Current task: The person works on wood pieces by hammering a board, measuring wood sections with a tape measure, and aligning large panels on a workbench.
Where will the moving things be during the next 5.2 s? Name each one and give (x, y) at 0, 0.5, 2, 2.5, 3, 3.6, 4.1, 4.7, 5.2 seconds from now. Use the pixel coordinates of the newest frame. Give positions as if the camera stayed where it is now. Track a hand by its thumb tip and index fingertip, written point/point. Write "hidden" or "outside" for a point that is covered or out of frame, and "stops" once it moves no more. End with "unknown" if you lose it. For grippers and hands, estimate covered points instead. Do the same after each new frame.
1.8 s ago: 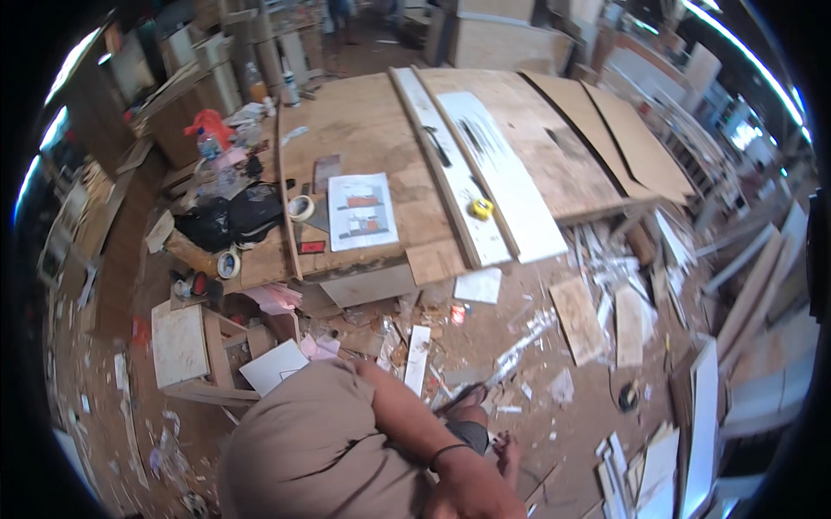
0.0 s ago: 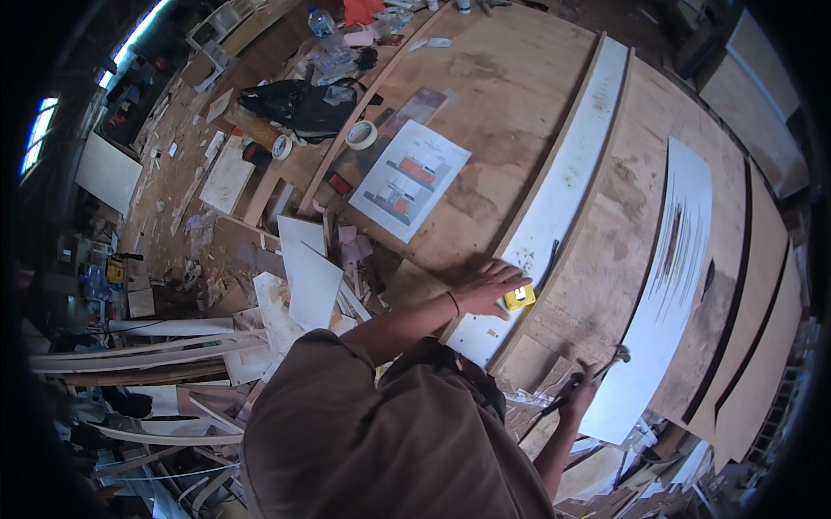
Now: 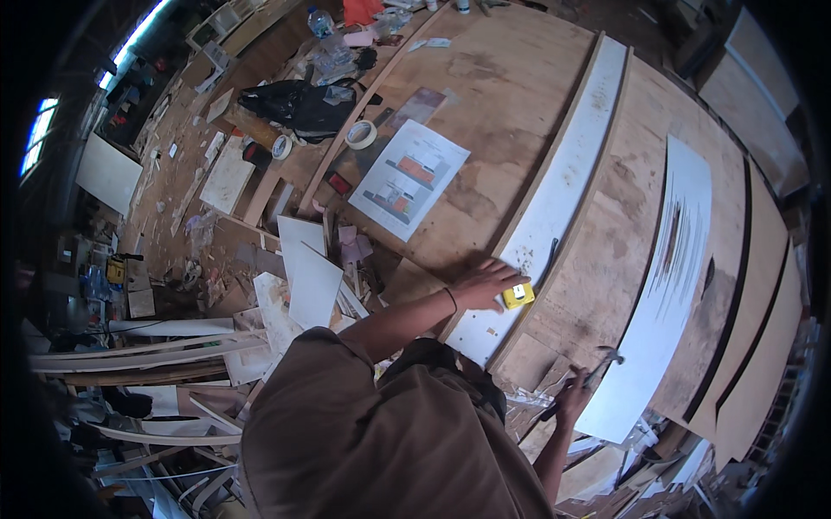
claw hammer: (591, 375) (518, 390) (468, 267) (546, 173) (591, 109) (584, 134) (578, 331) (566, 150) (619, 79)
yellow tape measure: (517, 296) (489, 317) (368, 286) (367, 304) (367, 322) (381, 319) (439, 304) (451, 207) (459, 210)
long white board with wooden edge rails: (566, 188) (566, 188) (506, 181) (521, 152) (533, 138) (542, 132) (552, 181) (566, 182) (581, 151)
left hand: (507, 312)/(529, 278) (502, 325)/(503, 306) (395, 306)/(404, 286) (392, 327)/(395, 301) (392, 347)/(393, 315) (405, 346)/(406, 313) (461, 318)/(465, 309) (504, 228)/(496, 196) (518, 245)/(517, 213)
right hand: (584, 368)/(573, 367) (553, 372)/(545, 378) (485, 282)/(497, 270) (540, 185)/(534, 180) (583, 129)/(585, 122) (568, 151)/(564, 158) (562, 361)/(564, 358) (597, 271)/(605, 264) (624, 125)/(623, 126)

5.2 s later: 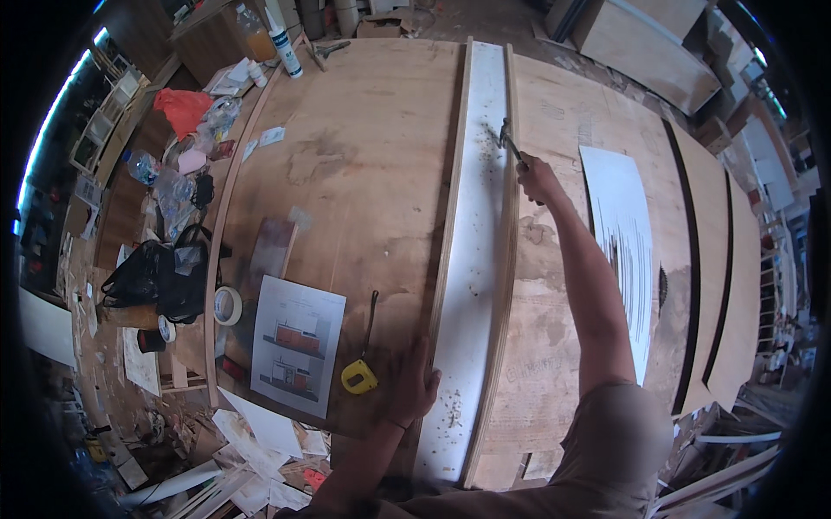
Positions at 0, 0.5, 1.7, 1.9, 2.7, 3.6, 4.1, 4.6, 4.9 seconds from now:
claw hammer: (515, 151) (527, 155) (511, 142) (508, 135) (492, 132) (569, 399) (545, 447) (563, 412) (553, 414)
left hand: (439, 373)/(424, 340) (444, 372)/(428, 339) (445, 372)/(427, 340) (445, 373)/(428, 341) (447, 370)/(428, 338) (521, 390)/(526, 383) (489, 444)/(498, 435) (523, 397)/(525, 395) (541, 386)/(537, 385)
right hand: (522, 167)/(521, 165) (532, 169)/(531, 165) (548, 111)/(545, 140) (540, 82)/(545, 108) (478, 48)/(497, 75) (674, 376)/(636, 403) (642, 472)/(600, 477) (579, 442)/(571, 436) (540, 442)/(538, 443)

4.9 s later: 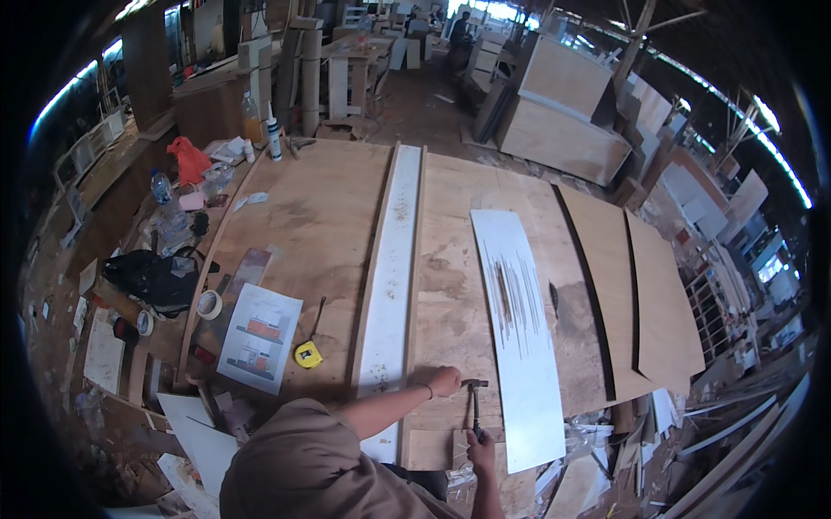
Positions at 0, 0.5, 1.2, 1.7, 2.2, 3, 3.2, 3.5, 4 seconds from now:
claw hammer: (475, 406) (480, 371) (471, 367) (484, 382) (477, 365) (454, 355) (444, 358) stops
left hand: (458, 384)/(456, 385) (459, 395)/(460, 398) (445, 389)/(450, 387) (458, 390)/(454, 391) (458, 382)/(460, 387) (448, 382)/(447, 380) (441, 390)/(446, 383) stops
right hand: (471, 434)/(470, 437) (463, 398)/(463, 408) (458, 391)/(459, 400) (469, 403)/(466, 410) (464, 387)/(460, 392) (454, 383)/(458, 382) stops

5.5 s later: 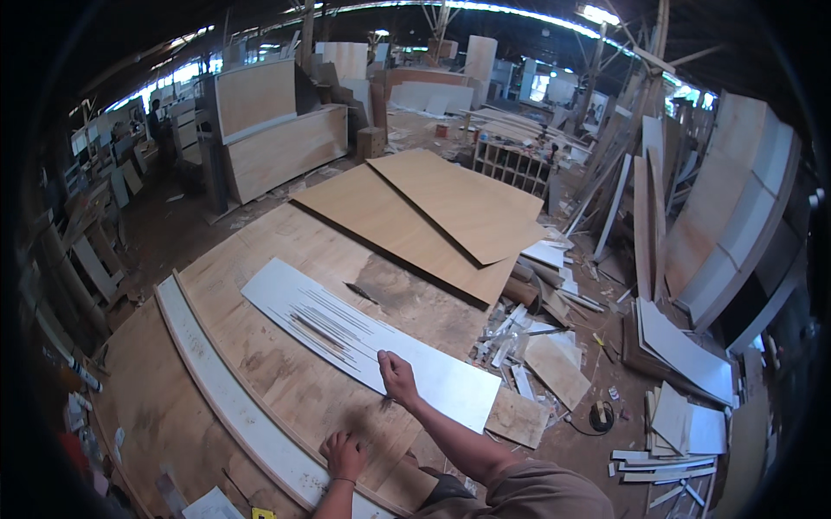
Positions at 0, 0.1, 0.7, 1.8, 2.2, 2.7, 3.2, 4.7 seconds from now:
claw hammer: (387, 397) (388, 397) (392, 398) (396, 413) (386, 379) (405, 401) (419, 425) (386, 489)
left hand: (361, 447)/(358, 438) (360, 447)/(356, 439) (360, 447)/(355, 438) (353, 430)/(345, 427) (356, 434)/(351, 430) (363, 436)/(360, 432) (355, 438)/(358, 444) (357, 483)/(363, 488)
right hand: (384, 355)/(389, 370) (386, 348)/(387, 369) (398, 357)/(399, 382) (401, 405)/(404, 410) (390, 368)/(387, 392) (423, 369)/(419, 389) (433, 443)/(435, 435) (405, 504)/(419, 494)

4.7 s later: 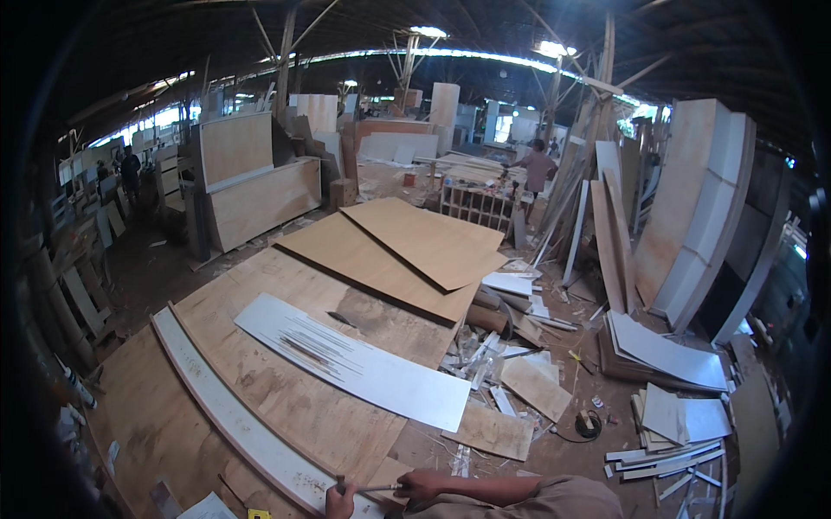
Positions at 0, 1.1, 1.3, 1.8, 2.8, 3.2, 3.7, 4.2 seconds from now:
claw hammer: (374, 488) (353, 467) (356, 464) (404, 430) (363, 418) (345, 428) (344, 431) (341, 434)
left hand: (347, 485)/(353, 491) (382, 477)/(355, 466) (385, 478)/(359, 466) (346, 500)/(336, 490) (357, 443)/(356, 440) (354, 447)/(352, 444) (362, 454)/(357, 444) (362, 460)/(353, 448)
right hand: (393, 499)/(406, 493) (375, 489)/(381, 483) (375, 487)/(379, 481) (406, 465)/(411, 465) (369, 438)/(370, 439) (361, 443)/(361, 441) stops

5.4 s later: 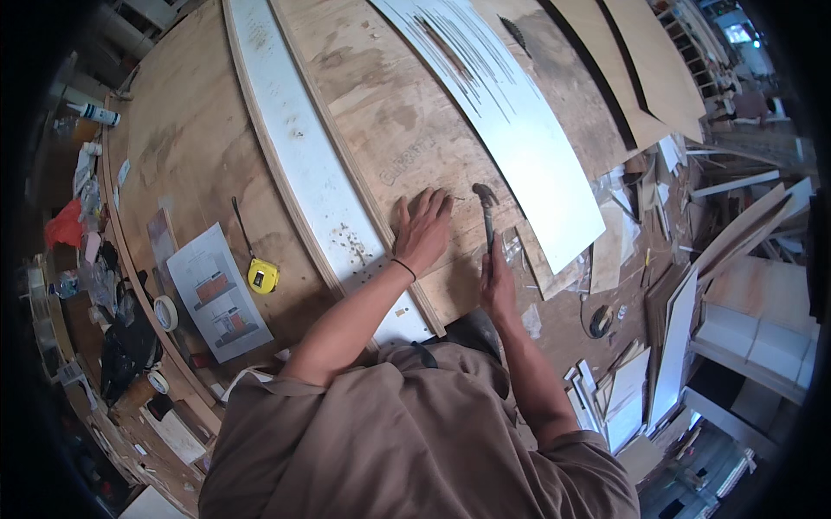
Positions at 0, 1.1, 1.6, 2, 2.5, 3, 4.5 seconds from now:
claw hammer: (488, 224) (493, 223) (469, 169) (464, 165) (461, 164) (481, 182) (493, 205)
left hand: (446, 224)/(447, 200) (441, 199)/(443, 197) (446, 190)/(446, 187) (454, 190)/(452, 188) (450, 206)/(452, 191) (444, 215)/(446, 191) (441, 217)/(445, 192)
right hand: (483, 261)/(495, 233) (487, 250)/(500, 229) (464, 199)/(471, 192) (466, 194)/(468, 185) (464, 189)/(469, 184) (480, 211)/(490, 187) (490, 245)/(503, 217)

